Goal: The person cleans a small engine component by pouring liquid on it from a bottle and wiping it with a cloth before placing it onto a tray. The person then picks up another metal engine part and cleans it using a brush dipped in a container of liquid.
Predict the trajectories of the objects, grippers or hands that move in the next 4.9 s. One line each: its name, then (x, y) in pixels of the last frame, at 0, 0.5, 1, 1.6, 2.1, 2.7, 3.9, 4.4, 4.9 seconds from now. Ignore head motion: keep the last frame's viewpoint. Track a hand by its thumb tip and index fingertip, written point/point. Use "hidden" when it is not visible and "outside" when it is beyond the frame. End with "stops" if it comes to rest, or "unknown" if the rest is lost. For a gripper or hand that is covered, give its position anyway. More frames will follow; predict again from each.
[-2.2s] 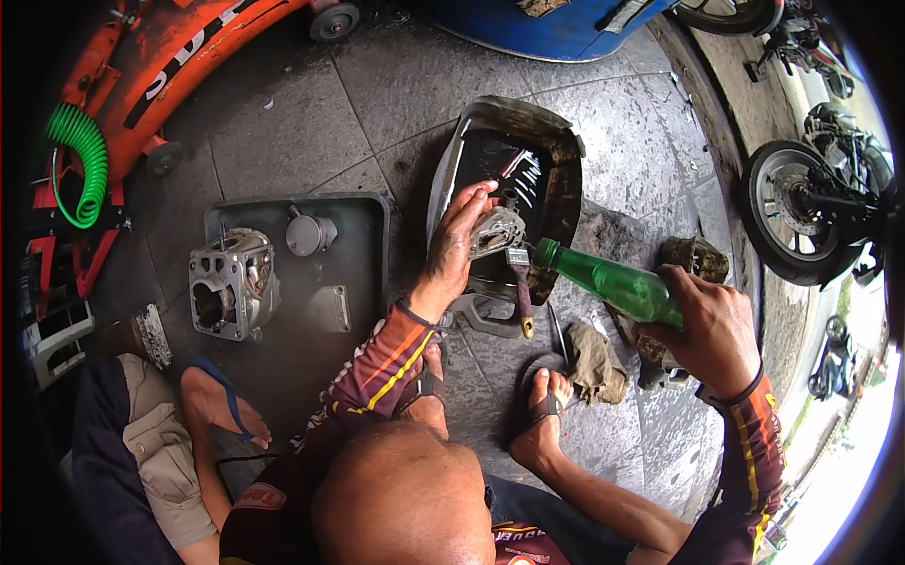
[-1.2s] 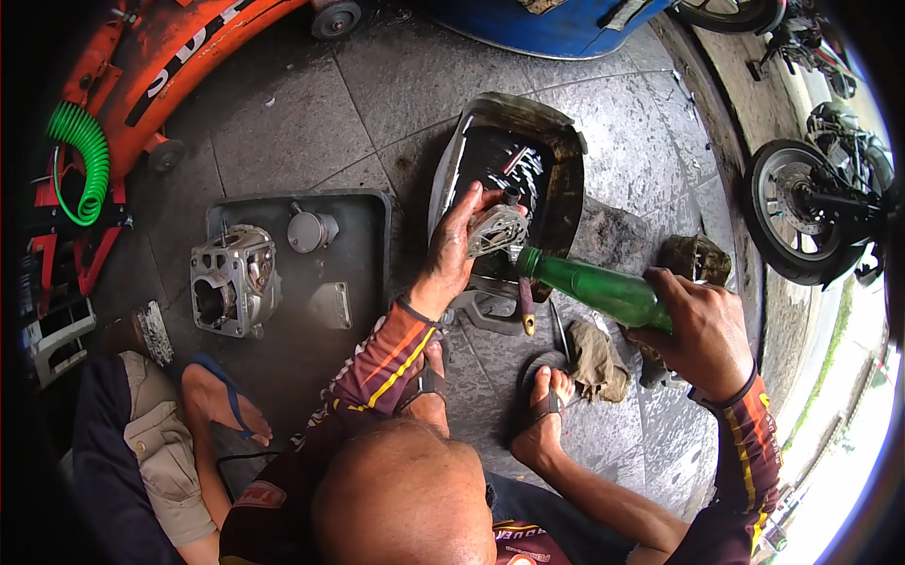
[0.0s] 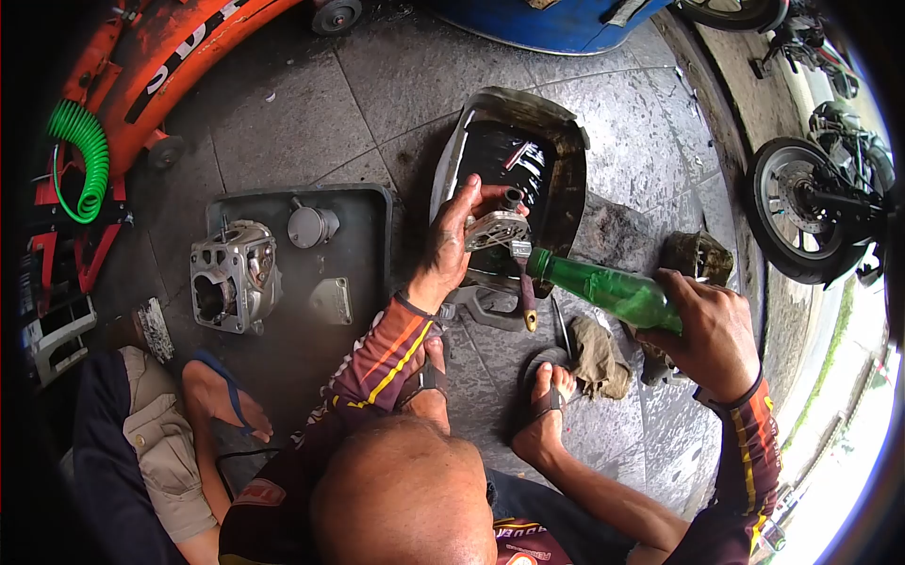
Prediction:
green plastic bottle: (611, 291) (610, 292) (616, 297) (636, 292) (649, 285) (650, 278) stops
left hand: (470, 177)/(513, 193) (455, 171)/(514, 190) (466, 189)/(505, 186) (484, 197)/(506, 186) (497, 209)/(516, 189) (507, 212)/(519, 199) (474, 190)/(509, 194) (473, 190)/(509, 191) (466, 177)/(515, 185)
right hand: (649, 335)/(665, 280) (648, 337)/(663, 282) (657, 341)/(671, 287) (672, 338)/(689, 285) (686, 332)/(702, 277) (688, 326)/(703, 268) stops

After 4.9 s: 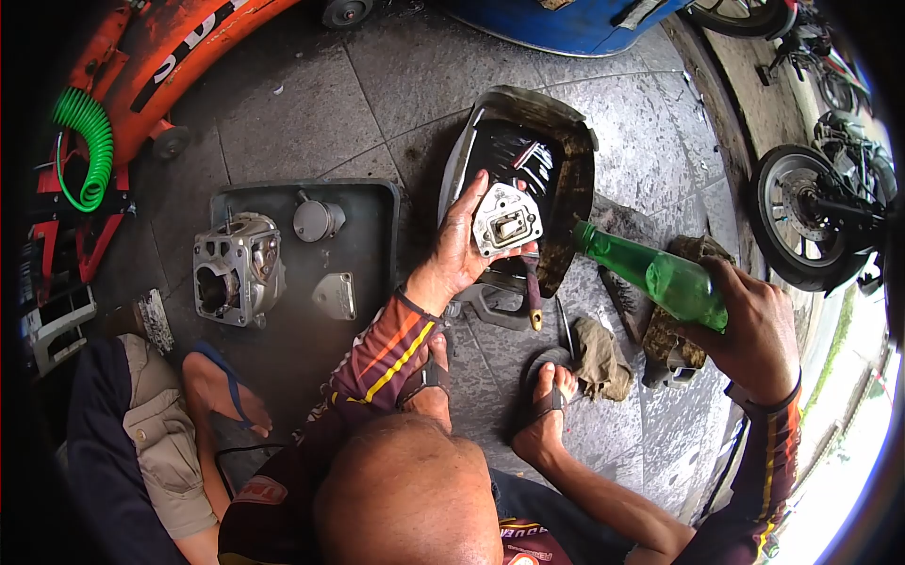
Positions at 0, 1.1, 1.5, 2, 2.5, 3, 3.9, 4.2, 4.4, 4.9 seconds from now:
green plastic bottle: (659, 275) (654, 278) (651, 278) (650, 277) (645, 284) (650, 287) (646, 293) stops
small silver engine cover with pipe stub: (506, 220) (518, 222) (519, 224) (513, 220) (518, 194) (527, 196) (514, 195) stops
left hand: (476, 174)/(524, 184) (530, 209)/(526, 203) (506, 182)/(520, 204) (486, 183)/(514, 202) (511, 201)/(519, 189) (521, 207)/(515, 189) (509, 198)/(511, 182) (511, 199)/(505, 176) (522, 212)/(508, 177) (499, 185)/(522, 184)
right hand: (689, 326)/(709, 266) (689, 327)/(707, 269) (685, 327)/(703, 270) (683, 325)/(701, 270) (678, 329)/(697, 275) (687, 335)/(703, 278) (681, 342)/(696, 285) stops

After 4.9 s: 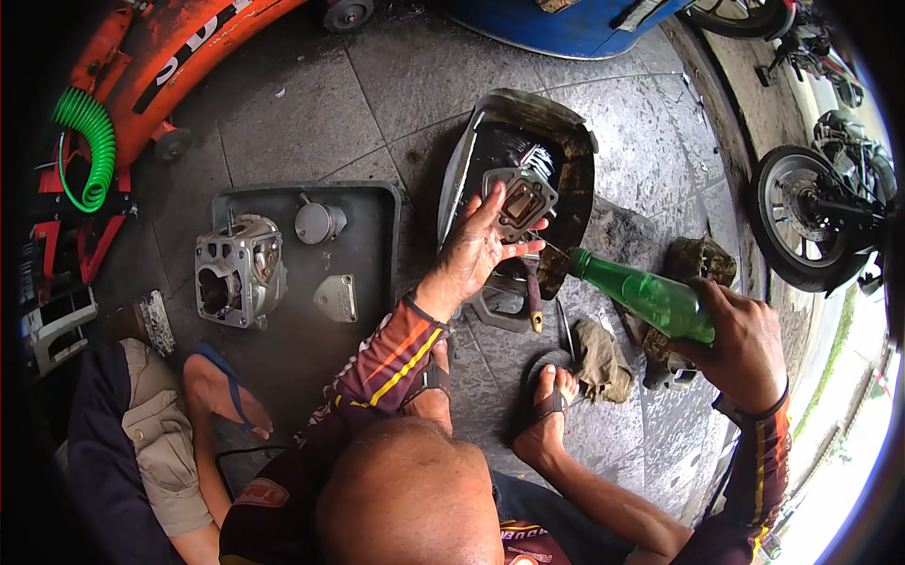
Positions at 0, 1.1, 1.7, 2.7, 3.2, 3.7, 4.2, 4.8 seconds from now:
green plastic bottle: (646, 295) (639, 309) (680, 359) (729, 201) (698, 201) (694, 210) (703, 216) (703, 216)
small silver engine cover with pipe stub: (519, 201) (506, 214) (526, 216) (551, 179) (547, 203) (555, 218) (550, 218) (609, 239)
dirty khaki cloth: (602, 363) (602, 363) (602, 363) (602, 363) (602, 363) (602, 363) (597, 354) (697, 359)
left hand: (500, 188)/(523, 186) (477, 188)/(511, 198) (522, 226)/(520, 201) (544, 184)/(531, 164) (533, 205)/(534, 187) (548, 231)/(536, 208) (538, 231)/(531, 206) (600, 248)/(588, 225)
right hand: (678, 345)/(698, 287) (669, 359)/(686, 297) (637, 375)/(671, 340) (695, 203)/(711, 198) (668, 207)/(694, 198) (664, 211)/(701, 206) (607, 358)/(617, 350) (734, 387)/(728, 391)

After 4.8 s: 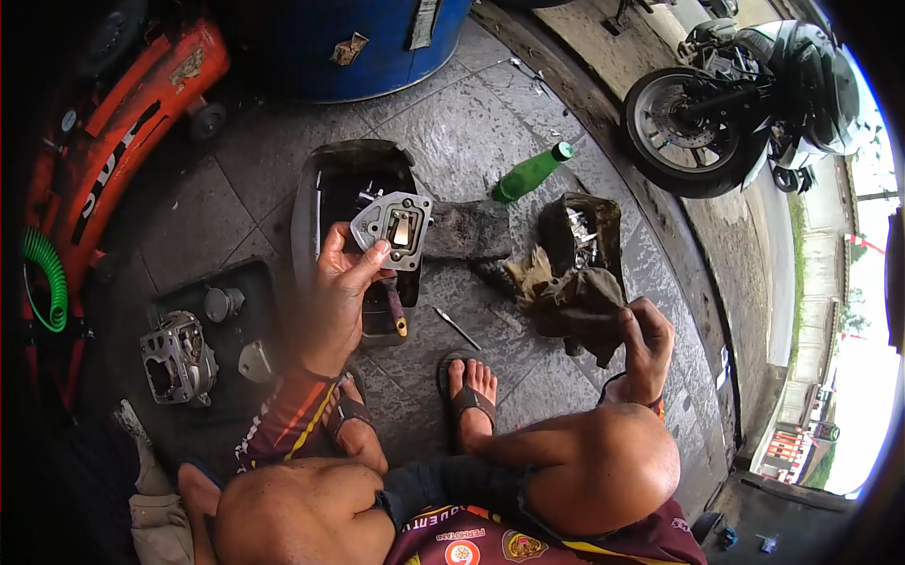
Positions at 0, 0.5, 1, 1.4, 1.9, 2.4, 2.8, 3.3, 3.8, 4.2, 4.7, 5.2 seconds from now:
small silver engine cover with pipe stub: (393, 230) (418, 246) (603, 244) (563, 245) (508, 246) (448, 249) (416, 257) (381, 265) (361, 259) (342, 253) (334, 261) (339, 264)
dirty khaki cloth: (573, 304) (468, 230) (538, 279) (427, 257) (405, 231) (475, 261) (378, 244) (437, 248) (370, 265) (392, 288) (384, 321) (384, 321)
left hand: (382, 240)/(373, 227) (465, 273)/(454, 234) (457, 289)/(473, 282) (456, 289)/(415, 228) (375, 242)/(394, 232) (341, 242)/(364, 216) (335, 248)/(366, 217) (339, 244)/(399, 214) (306, 244)/(369, 220) (294, 265)/(339, 210) (298, 272)/(326, 223) (303, 260)/(325, 226)
right hand: (621, 313)/(620, 320) (462, 244)/(496, 178) (619, 248)/(591, 209) (446, 274)/(432, 217) (407, 248)/(427, 189) (501, 222)/(495, 195) (361, 283)/(361, 225) (474, 220)/(455, 204) (361, 290)/(374, 256) (354, 270)/(378, 260) (350, 307)/(370, 294) (352, 308)/(371, 295)

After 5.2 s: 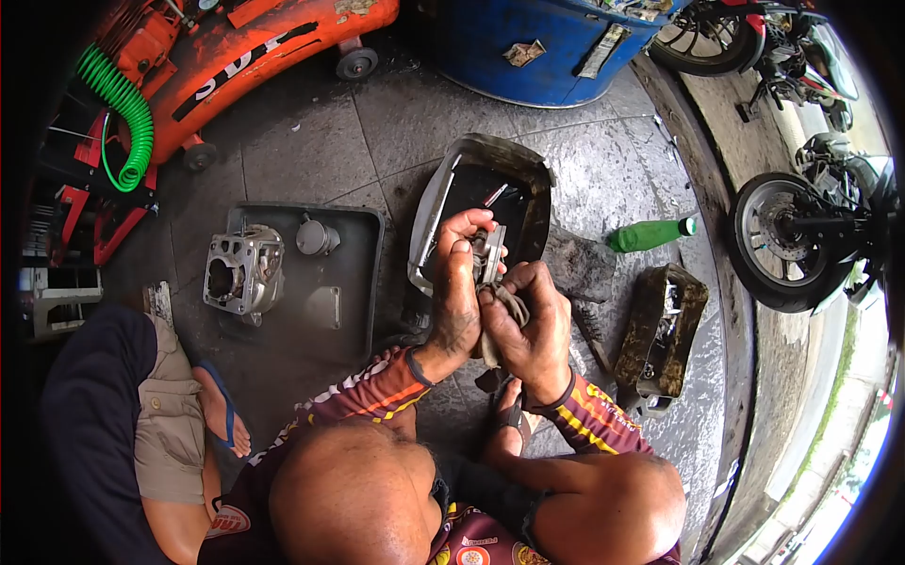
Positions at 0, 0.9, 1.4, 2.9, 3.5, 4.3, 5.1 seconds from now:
small silver engine cover with pipe stub: (488, 254) (481, 258) (451, 243) (470, 276) (464, 263) (456, 245) (448, 243)
dirty khaki cloth: (501, 322) (493, 284) (514, 269) (505, 296) (471, 264) (478, 278) (483, 275)
left hand: (457, 237)/(484, 213) (449, 223)/(497, 213) (400, 207)/(459, 185) (446, 228)/(482, 232) (442, 249)/(487, 224) (411, 224)/(451, 201) (397, 216)/(446, 190)
right hand: (485, 300)/(509, 295) (480, 248)/(510, 254) (530, 227)/(549, 228) (495, 256)/(512, 247) (465, 262)/(468, 220) (469, 288)/(484, 276) (472, 284)/(486, 272)

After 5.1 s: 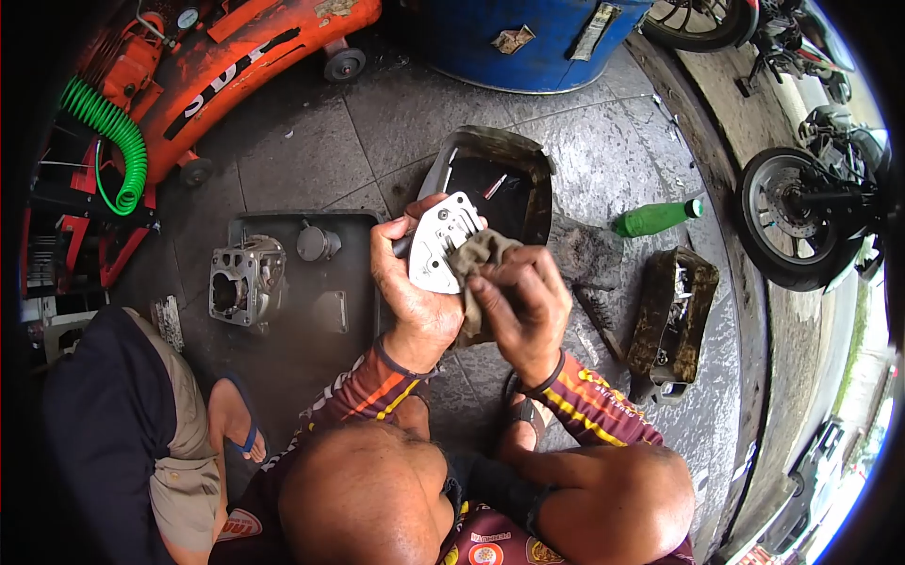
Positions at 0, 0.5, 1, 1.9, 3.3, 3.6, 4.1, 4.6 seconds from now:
small silver engine cover with pipe stub: (444, 243) (449, 257) (444, 263) (467, 255) hidden hidden (500, 264) (494, 267)
dirty khaki cloth: (482, 274) (512, 272) (485, 311) (499, 286) (478, 281) (494, 258) (588, 258) (557, 245)
left hand: (389, 219)/(438, 189) (388, 229)/(436, 196) (394, 234)/(445, 212) (434, 213)/(489, 218) (452, 233)/(516, 219) (433, 231)/(491, 213) (464, 232)/(517, 230) (514, 288)/(514, 266)
right hand: (471, 284)/(484, 271) (521, 242)/(537, 247) (478, 294)/(508, 257) (512, 273)/(520, 220) (465, 315)/(485, 248) (493, 273)/(520, 186) (631, 237)/(629, 207) (585, 228)/(579, 204)

